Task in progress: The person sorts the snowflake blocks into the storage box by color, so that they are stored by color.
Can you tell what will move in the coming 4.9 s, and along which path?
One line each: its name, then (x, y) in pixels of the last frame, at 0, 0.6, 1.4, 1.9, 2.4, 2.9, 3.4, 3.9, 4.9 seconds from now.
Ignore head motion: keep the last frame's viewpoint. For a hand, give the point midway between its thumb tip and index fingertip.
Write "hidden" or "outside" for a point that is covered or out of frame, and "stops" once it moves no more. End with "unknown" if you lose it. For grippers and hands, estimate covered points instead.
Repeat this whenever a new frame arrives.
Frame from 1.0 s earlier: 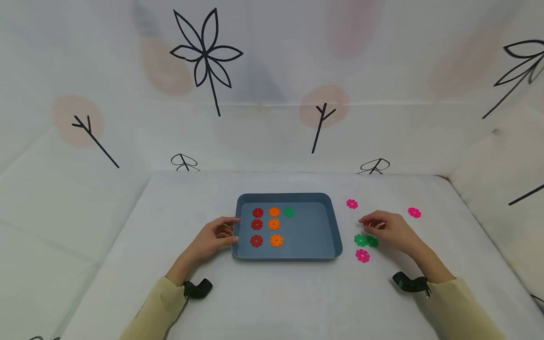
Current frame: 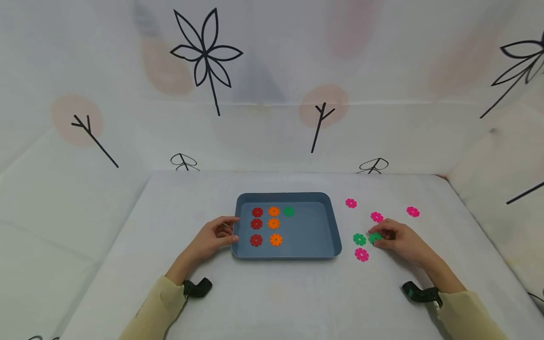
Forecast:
green snowflake block: (376, 239) (376, 241) (370, 220) (346, 217) (325, 211) (307, 212) (296, 217) (294, 219) (290, 222)
right hand: (380, 239) (384, 238) (379, 217) (356, 215) (336, 210) (317, 209) (306, 213) (304, 216) (300, 218)

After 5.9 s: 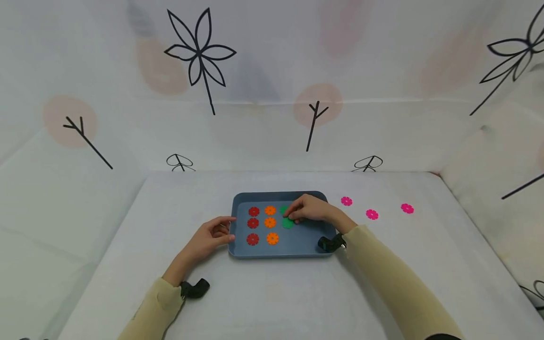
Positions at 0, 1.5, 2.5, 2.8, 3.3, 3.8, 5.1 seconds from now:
right hand: (295, 218) (346, 215) (367, 239) (366, 240) (365, 240) (367, 240) (370, 236)

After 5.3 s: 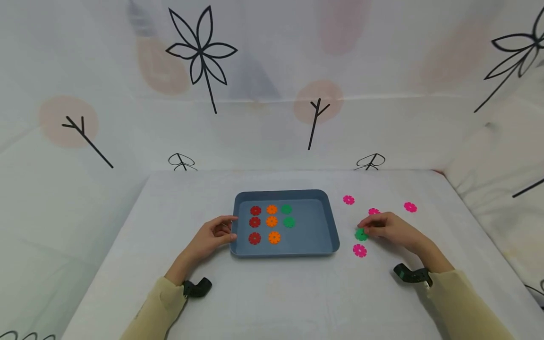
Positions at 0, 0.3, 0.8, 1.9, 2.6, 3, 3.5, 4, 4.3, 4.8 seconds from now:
green snowflake block: (361, 234) (362, 232) (358, 225) (340, 216) (325, 213) (316, 215) (307, 220) (297, 228) (294, 232) (292, 232)
right hand: (370, 231) (371, 228) (367, 221) (350, 212) (334, 211) (326, 213) (315, 217) (306, 223) (302, 228) (300, 229)

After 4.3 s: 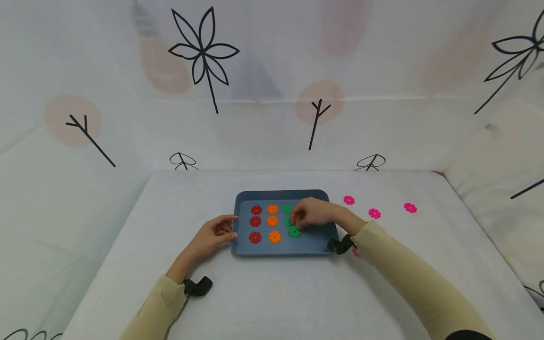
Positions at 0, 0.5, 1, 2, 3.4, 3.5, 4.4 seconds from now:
right hand: (303, 228) (300, 229) (299, 230) (309, 215) (360, 199) stops

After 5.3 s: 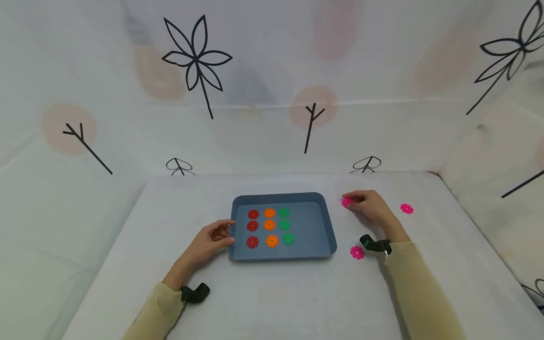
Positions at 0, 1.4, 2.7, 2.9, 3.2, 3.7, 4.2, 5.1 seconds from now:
pink snowflake block: (347, 202) (336, 193) (297, 203) stops
right hand: (355, 202) (346, 192) (307, 200) (307, 201) (307, 203) stops

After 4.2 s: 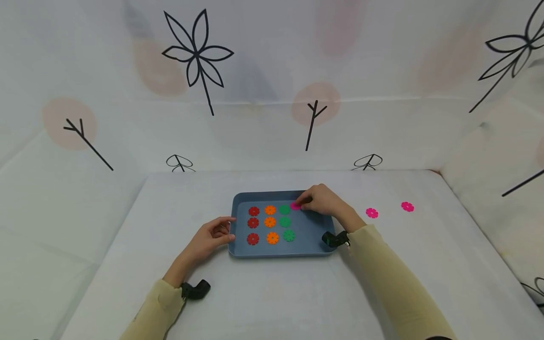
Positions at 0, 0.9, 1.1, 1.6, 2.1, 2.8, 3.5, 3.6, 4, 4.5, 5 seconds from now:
right hand: (306, 206) (309, 205) (310, 203) (331, 193) (367, 201) (375, 208) stops

